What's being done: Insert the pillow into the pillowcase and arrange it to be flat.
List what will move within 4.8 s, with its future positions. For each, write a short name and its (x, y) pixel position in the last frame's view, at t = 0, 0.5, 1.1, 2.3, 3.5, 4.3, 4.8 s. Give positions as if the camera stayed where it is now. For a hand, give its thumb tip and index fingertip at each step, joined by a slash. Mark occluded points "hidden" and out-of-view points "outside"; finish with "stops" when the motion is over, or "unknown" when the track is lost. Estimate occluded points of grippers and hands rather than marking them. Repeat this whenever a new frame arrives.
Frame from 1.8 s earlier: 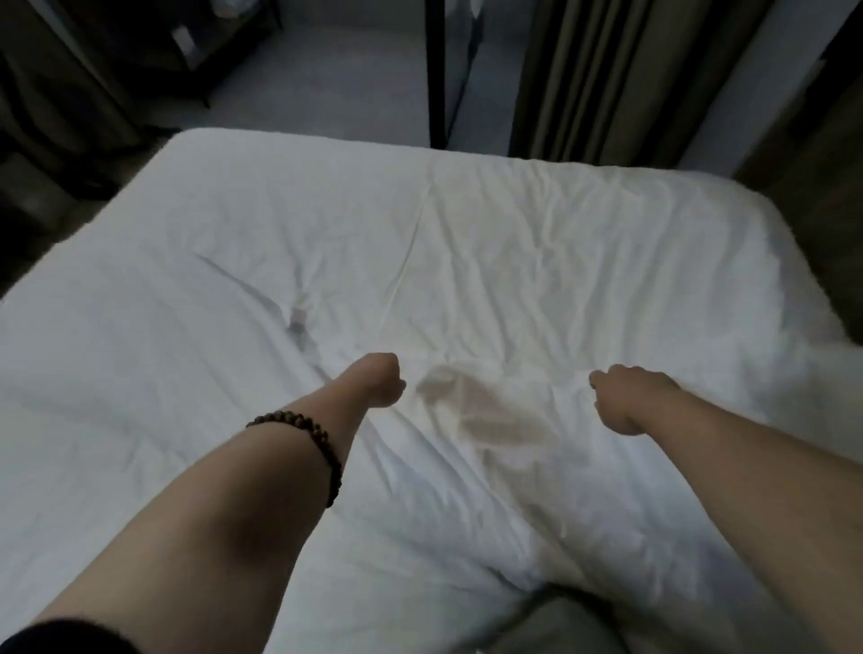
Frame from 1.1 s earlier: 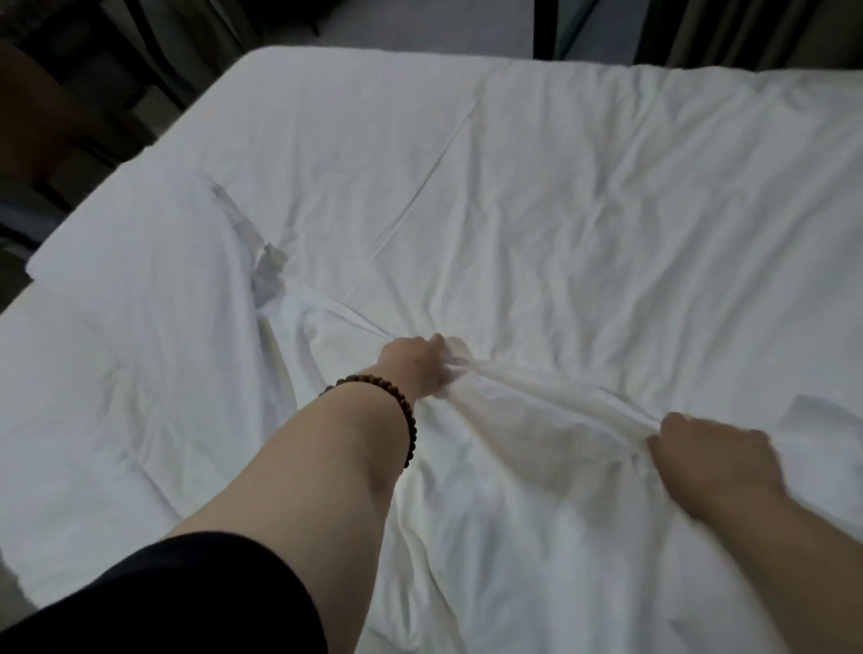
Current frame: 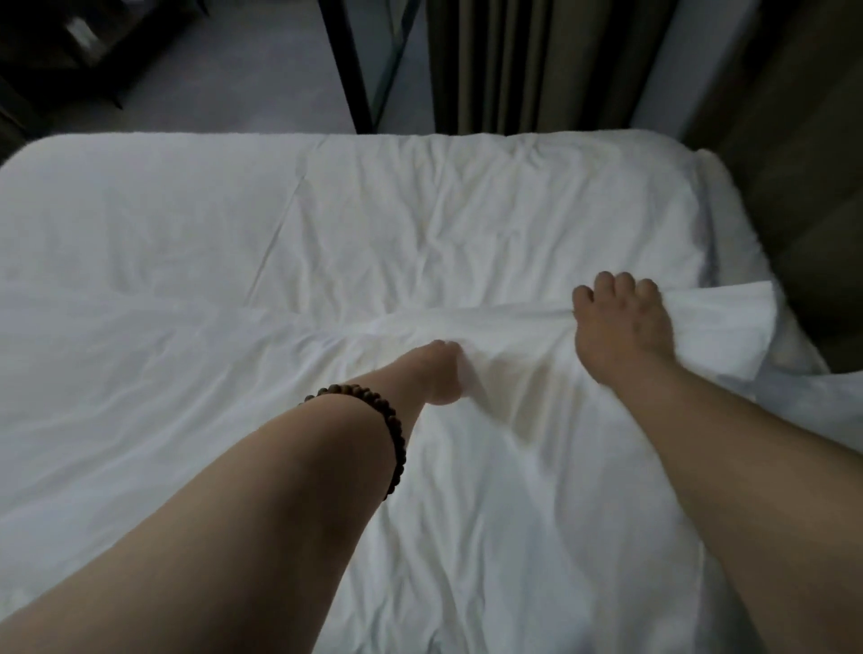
white duvet: (310, 324) (341, 320) (358, 308) (3, 498) (356, 596) (384, 607) (394, 600)
left hand: (464, 387)/(456, 358) (452, 394)/(457, 352) (478, 384)/(486, 346) outside/(195, 611) outside outside outside
right hand: (597, 316)/(591, 308) (596, 370)/(598, 322) (662, 316)/(663, 302) outside outside outside outside

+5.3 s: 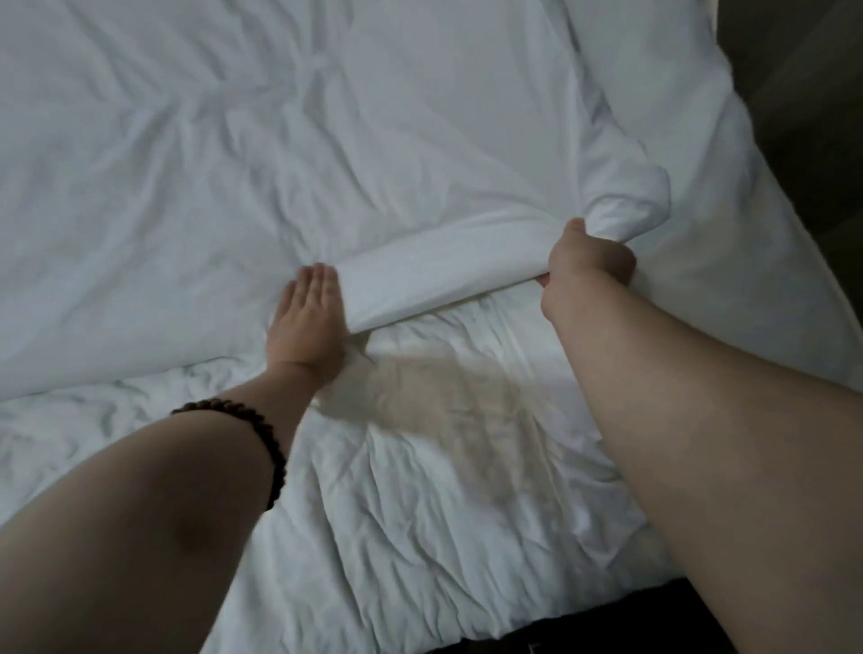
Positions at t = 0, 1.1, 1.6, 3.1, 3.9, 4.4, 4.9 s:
white duvet: (270, 148) (82, 241) outside outside outside outside outside
left hand: (343, 328)/(323, 272) (80, 401)/(60, 345) outside outside outside outside outside
right hand: (568, 224)/(569, 238) (322, 314)/(359, 340) (104, 352)/(123, 308) outside outside outside outside

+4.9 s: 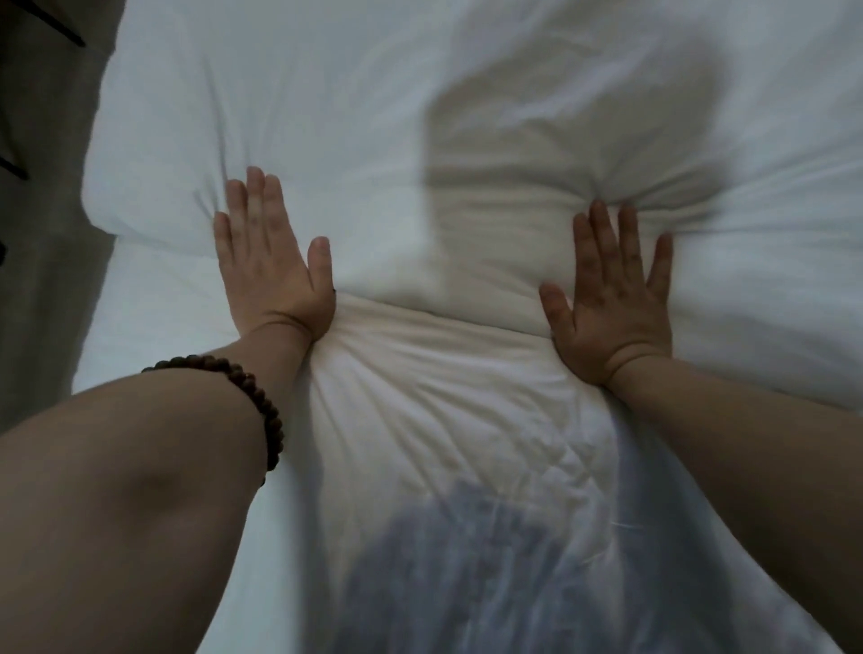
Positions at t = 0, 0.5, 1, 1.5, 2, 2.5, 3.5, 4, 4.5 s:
white duvet: (499, 142) (375, 125) (285, 127) (272, 119) (251, 138) (106, 57) outside (63, 18) outside
left hand: (312, 240)/(262, 180) (301, 237)/(260, 183) (128, 188)/(145, 182) (169, 194)/(215, 222) (131, 185)/(171, 186) (6, 114)/(13, 114) outside outside outside
right hand: (550, 285)/(585, 218) (471, 244)/(543, 217) (181, 219)/(231, 166) (83, 176)/(114, 116) (114, 184)/(139, 126) (77, 159)/(132, 118) (56, 117)/(73, 74) outside outside

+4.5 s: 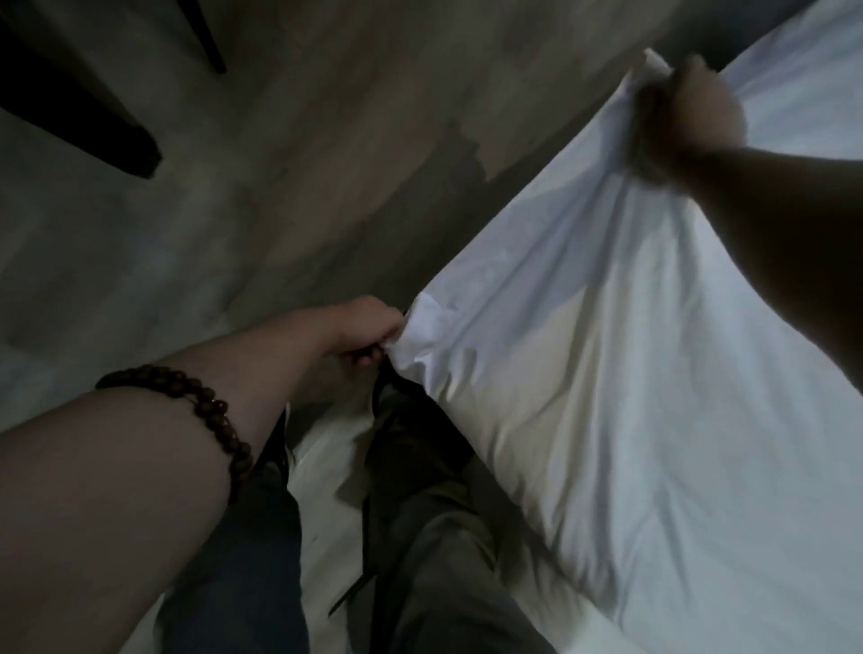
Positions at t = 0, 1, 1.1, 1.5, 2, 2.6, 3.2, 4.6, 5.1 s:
white duvet: (701, 364) (670, 386) (672, 387) (695, 339) (669, 428) (675, 509) (716, 601) outside outside
left hand: (394, 329)/(386, 343) (437, 327)/(394, 329) (432, 296)/(394, 318) (425, 328)/(411, 342) (403, 297)/(403, 321) (397, 296)/(389, 310) (542, 465)/(556, 472) outside/(808, 643) (764, 653)/(816, 638)
right hand: (658, 84)/(676, 89) (606, 233)/(607, 159) (576, 236)/(553, 185) (497, 251)/(507, 216) (396, 401)/(439, 333) (570, 512)/(620, 491) (569, 522)/(602, 480) outside outside

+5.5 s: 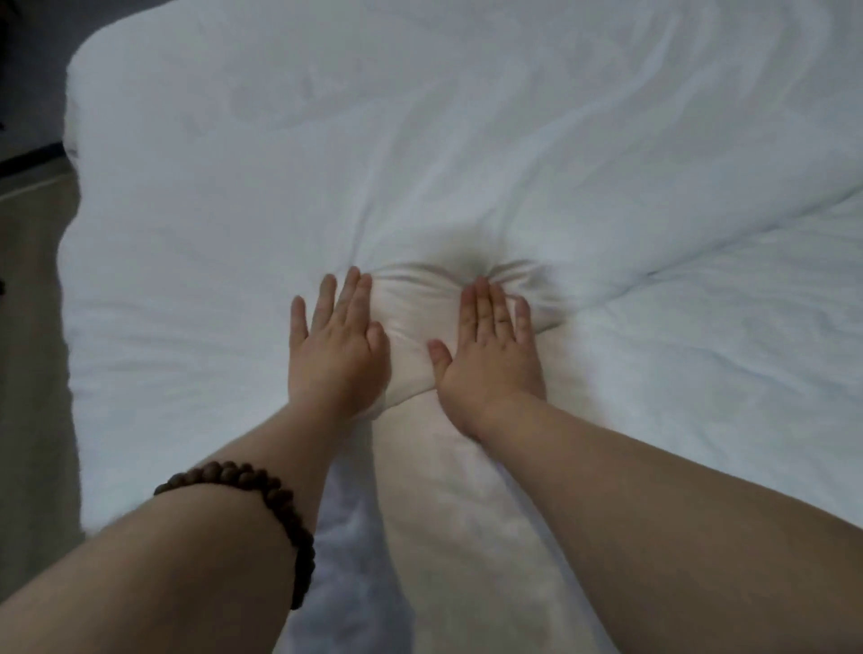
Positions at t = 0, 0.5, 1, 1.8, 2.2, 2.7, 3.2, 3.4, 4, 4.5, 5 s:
white duvet: (418, 182) (468, 185) (498, 148) (577, 135) (679, 96) (712, 101) (708, 105) (730, 87) outside outside outside
left hand: (371, 321)/(362, 274) (390, 313)/(356, 275) (420, 275)/(366, 263) (550, 263)/(529, 221) (694, 186)/(643, 158) (693, 192)/(650, 160) (687, 197)/(644, 163) (688, 190)/(644, 162) outside/(855, 88) outside outside
right hand: (438, 332)/(479, 283) (596, 238)/(630, 202) (596, 243)/(625, 205) (694, 181)/(731, 153) (713, 183)/(736, 149) (836, 125)/(862, 95) (817, 135)/(848, 103) (816, 137)/(842, 107) outside outside outside

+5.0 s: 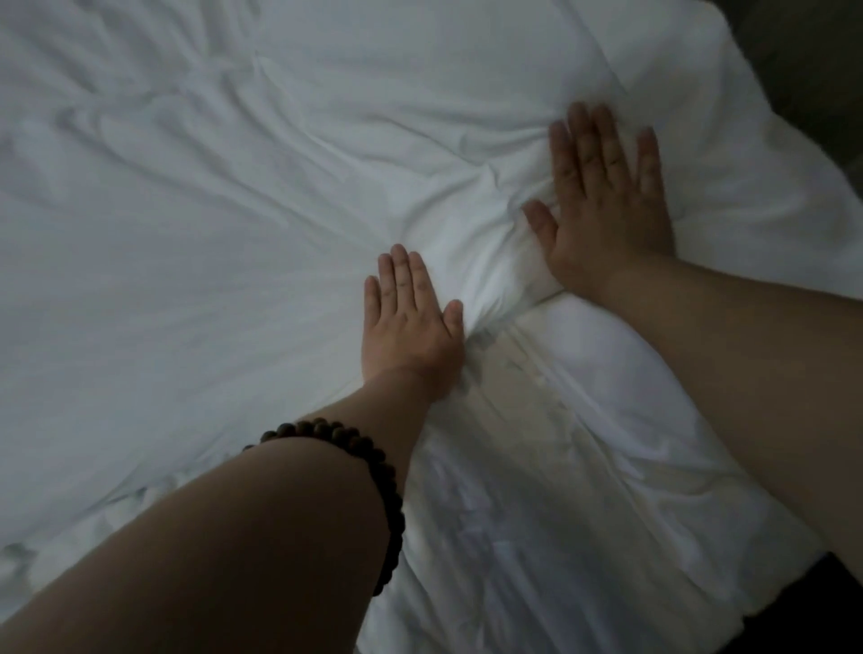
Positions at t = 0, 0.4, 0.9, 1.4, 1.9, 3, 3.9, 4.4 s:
white duvet: (270, 209) (250, 189) (267, 162) (227, 179) (142, 231) outside outside outside
left hand: (449, 299)/(405, 255) (460, 287)/(422, 242) (455, 267)/(409, 224) (422, 299)/(395, 253) (227, 335)/(206, 285) outside outside outside
right hand: (534, 200)/(566, 121) (556, 181)/(594, 110) (517, 180)/(549, 104) (472, 196)/(507, 127) (414, 273)/(447, 225) outside outside outside

